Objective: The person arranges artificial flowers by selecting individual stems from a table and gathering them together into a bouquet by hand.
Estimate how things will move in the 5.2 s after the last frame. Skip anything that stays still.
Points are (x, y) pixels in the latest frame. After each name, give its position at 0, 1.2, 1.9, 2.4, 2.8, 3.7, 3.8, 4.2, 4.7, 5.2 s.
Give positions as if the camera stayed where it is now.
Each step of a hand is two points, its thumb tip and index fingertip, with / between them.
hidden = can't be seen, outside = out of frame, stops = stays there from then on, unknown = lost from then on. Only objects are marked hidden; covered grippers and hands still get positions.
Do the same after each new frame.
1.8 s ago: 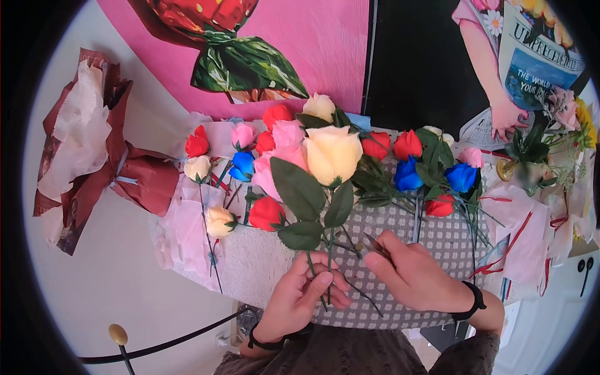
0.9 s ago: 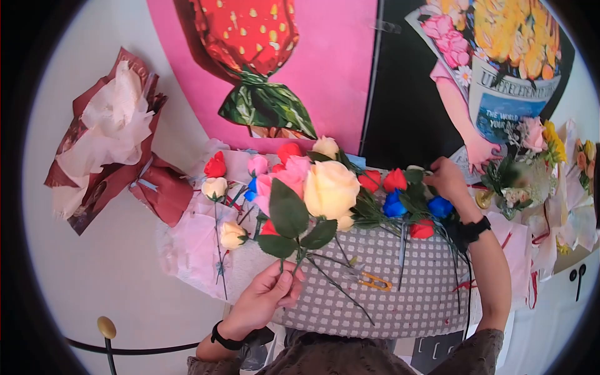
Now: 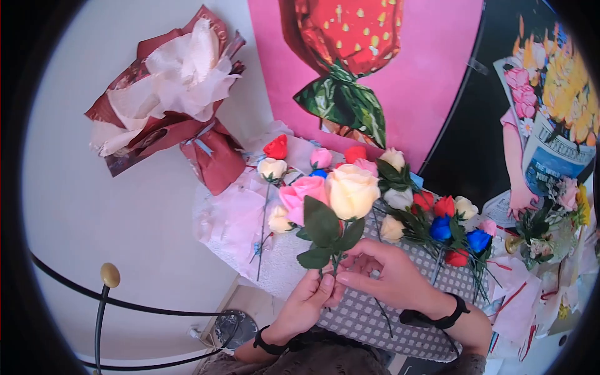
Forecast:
bunch of pink and cream roses: (331, 197) (390, 224) (365, 232) (365, 222) (336, 275) (377, 142) (364, 133) (388, 147) (421, 167) (416, 174)
cream rose with leaves: (391, 228) (391, 228) (391, 228) (391, 228) (391, 228) (390, 232) (396, 239) (476, 152) (473, 182) (468, 187)
blue rose with leaves: (441, 228) (441, 228) (441, 228) (441, 228) (441, 228) (441, 228) (447, 222) (432, 255) stops
left hand: (328, 273)/(341, 267) (355, 286)/(364, 268) (347, 295)/(355, 286) (355, 295)/(363, 294) (344, 301)/(346, 294) (357, 256)/(368, 247) (365, 251)/(375, 242) (389, 266)/(391, 260) (405, 280)/(406, 271) (403, 285)/(405, 277)
right hand: (341, 282)/(342, 266) (373, 271)/(377, 262) (370, 284)/(367, 275) (368, 285)/(365, 277) (362, 292)/(354, 278) (457, 251)/(457, 248) (468, 248)/(469, 246) (458, 262)/(463, 255) (432, 253)/(441, 242) (436, 253)/(450, 239)

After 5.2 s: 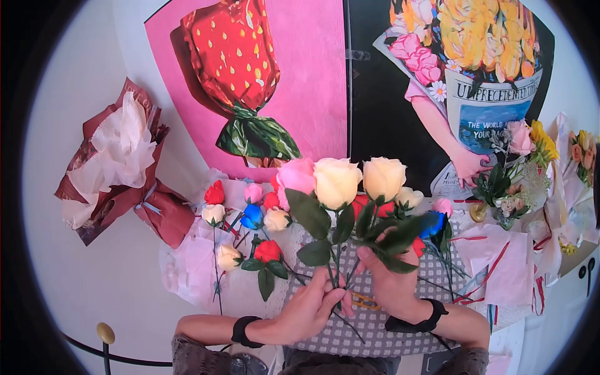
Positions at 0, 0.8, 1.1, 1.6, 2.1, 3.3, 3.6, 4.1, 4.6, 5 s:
bunch of pink and cream roses: (319, 184) (300, 181) (300, 179) (318, 275) (293, 285) (250, 289) (250, 289) (253, 260) (237, 253) (233, 247)
cream rose with leaves: (383, 178) (395, 178) (363, 167) (381, 243) (376, 252) (232, 171) (230, 206) stops
left hand: (339, 292)/(340, 285) (349, 290)/(348, 286) (349, 289)/(350, 282) (300, 315)/(307, 305) (302, 322)/(312, 308) (281, 317)/(286, 310) (281, 315)/(287, 309) (297, 316)/(294, 311) (292, 319)/(295, 320) (280, 311)/(286, 312)
right hand: (360, 254)/(371, 236) (397, 241)/(387, 231) (380, 235)/(365, 234) (331, 297)/(326, 278) (325, 313)/(317, 301) (275, 220)/(279, 215) (288, 304)/(282, 294) (282, 310)/(288, 299) (280, 310)/(288, 301) (280, 302)/(283, 295)

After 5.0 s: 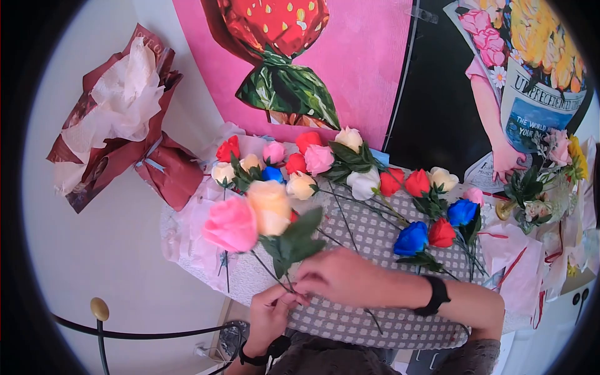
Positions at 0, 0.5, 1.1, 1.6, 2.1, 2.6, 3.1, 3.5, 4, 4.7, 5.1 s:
bunch of pink and cream roses: (249, 217) (213, 226) (209, 222) (212, 224) (255, 229) (314, 254) (247, 243) (209, 262) (205, 245) (249, 256) (235, 265)
cream rose with bare stem: (301, 186) (278, 155) (283, 149) stops
white rose: (363, 183) (363, 183) (363, 183) (382, 159) (396, 244) (366, 274) (393, 171) (358, 203) stops
cream rose with leaves: (348, 140) (348, 140) (348, 140) (351, 132) (346, 143) (346, 143) (346, 143) (346, 143) (368, 95) (493, 229) (477, 179)
left hand: (298, 295)/(304, 295) (285, 287)/(293, 290) (282, 284)/(287, 286) (284, 286)/(288, 287) (305, 292)/(308, 290) (307, 302)/(311, 297) (302, 291)/(309, 291) (286, 288)/(295, 291) (293, 286)/(295, 283) (299, 292)/(305, 292) (296, 297)/(299, 297)
right hand: (303, 288)/(307, 279) (348, 202)/(348, 198) (378, 188)/(384, 186) (406, 205)/(410, 201) (354, 289)/(348, 274) (337, 301)/(326, 284) (389, 237)/(401, 235) (403, 214)/(405, 203) (422, 193)/(425, 189) (391, 278)/(396, 275) (396, 274)/(400, 266)

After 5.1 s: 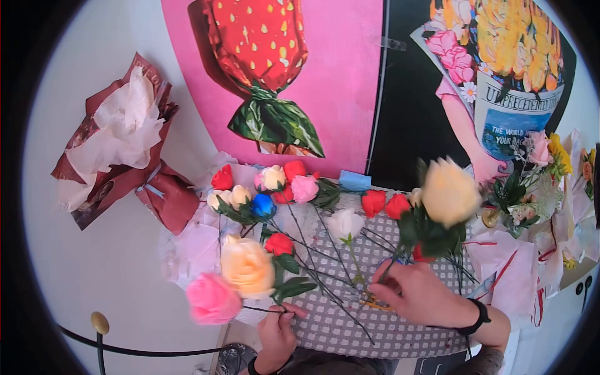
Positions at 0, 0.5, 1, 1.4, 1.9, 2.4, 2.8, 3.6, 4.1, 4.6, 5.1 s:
bunch of pink and cream roses: (231, 283) (272, 277) (230, 257) (189, 274) (182, 270) (282, 237) (403, 261) (386, 264) (228, 230) (350, 238) (370, 268)
blue rose with leaves: (389, 271) (389, 271) (389, 271) (389, 271) (389, 271) (444, 280) (519, 287) (467, 251) (375, 236) stops
cream rose with leaves: (450, 192) (384, 234) (376, 128) (301, 158) stops
red rose with bare stem: (422, 253) (422, 253) (422, 253) (422, 253) (422, 253) (422, 253) (422, 253) (422, 253) (422, 253) (494, 222) (411, 298)
left hand: (289, 311)/(291, 311) (303, 312)/(303, 309) (285, 306)/(291, 306) (267, 302)/(275, 306) (268, 300)/(274, 303) (328, 311)/(330, 312) (375, 326)/(380, 322) (375, 326)/(383, 321) (297, 300)/(302, 303) (351, 311)/(356, 311) (356, 327)/(360, 320)
right hand: (376, 285)/(380, 277) (312, 313)/(313, 301) (350, 253)/(359, 248) (350, 196)/(357, 192) (377, 240)/(374, 235) (454, 295)/(461, 287) (425, 321)/(427, 318) (406, 317)/(408, 313) (445, 294)/(447, 287) (478, 271)/(480, 271) (377, 323)/(381, 315)

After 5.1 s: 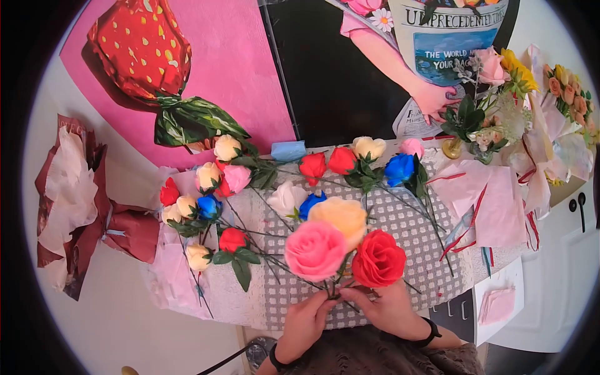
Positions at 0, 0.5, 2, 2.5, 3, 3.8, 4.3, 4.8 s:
bunch of pink and cream roses: (325, 238) (318, 291) (244, 268) (248, 273) (276, 257) (285, 251) (248, 240) (255, 241)
red rose with bare stem: (378, 260) (366, 308) (445, 200) (447, 215) (449, 237) stops
red rose with leaves: (341, 160) (341, 160) (341, 160) (341, 160) (426, 196) (395, 143) (371, 170) (371, 170)
left hand: (331, 302)/(333, 294) (325, 311)/(312, 297) (301, 297)/(305, 294) (299, 296)/(303, 294) (308, 296)/(311, 292) (315, 296)/(317, 292) (308, 293)/(310, 288) (308, 293)/(311, 289)
right hand: (347, 296)/(348, 287) (335, 319)/(336, 299) (424, 245)/(425, 240) (406, 201)/(407, 196) (353, 284)/(352, 276) (360, 260)/(364, 253) (425, 210)/(430, 205) (424, 205)/(434, 200)

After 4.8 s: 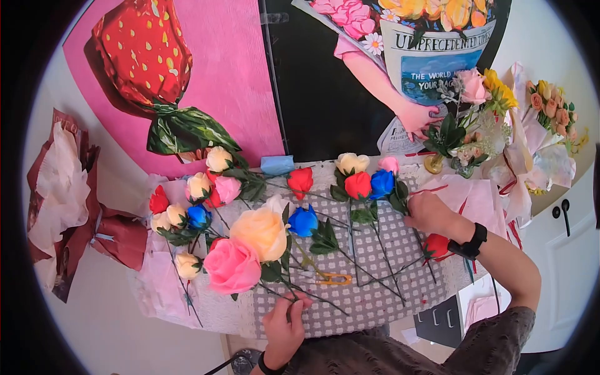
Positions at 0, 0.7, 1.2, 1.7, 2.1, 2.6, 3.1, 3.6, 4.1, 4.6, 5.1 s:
bunch of pink and cream roses: (246, 250) (248, 253) (278, 260) (296, 270) (285, 270) (268, 270) (278, 263) (290, 260) (307, 262) (301, 310) (325, 303)
blue rose with leaves: (381, 184) (474, 94) (372, 212) (367, 214) (392, 139) (376, 149) (326, 173) stops
pink rose with leaves: (388, 164) (388, 164) (388, 164) (388, 164) (388, 164) (411, 123) (433, 79) (356, 274) (346, 290) (343, 314) (361, 314)
left hand: (297, 301)/(300, 297) (299, 302)/(301, 297) (304, 308)/(306, 301) (299, 312)/(301, 307) (293, 307)/(299, 306) (294, 306)/(299, 306) (296, 307)/(300, 304) (303, 315)/(303, 310) (307, 317)/(303, 312) (314, 331)/(304, 315) (313, 327)/(306, 308)
right hand: (407, 217)/(416, 212) (445, 154)/(447, 162) (320, 290)/(323, 280) (317, 296)/(317, 282) (409, 192)/(413, 194) (431, 187)/(434, 181) (494, 166)/(491, 143) (324, 312)/(316, 304) (319, 317)/(319, 307) (308, 326)/(305, 308) (317, 339)/(306, 326)

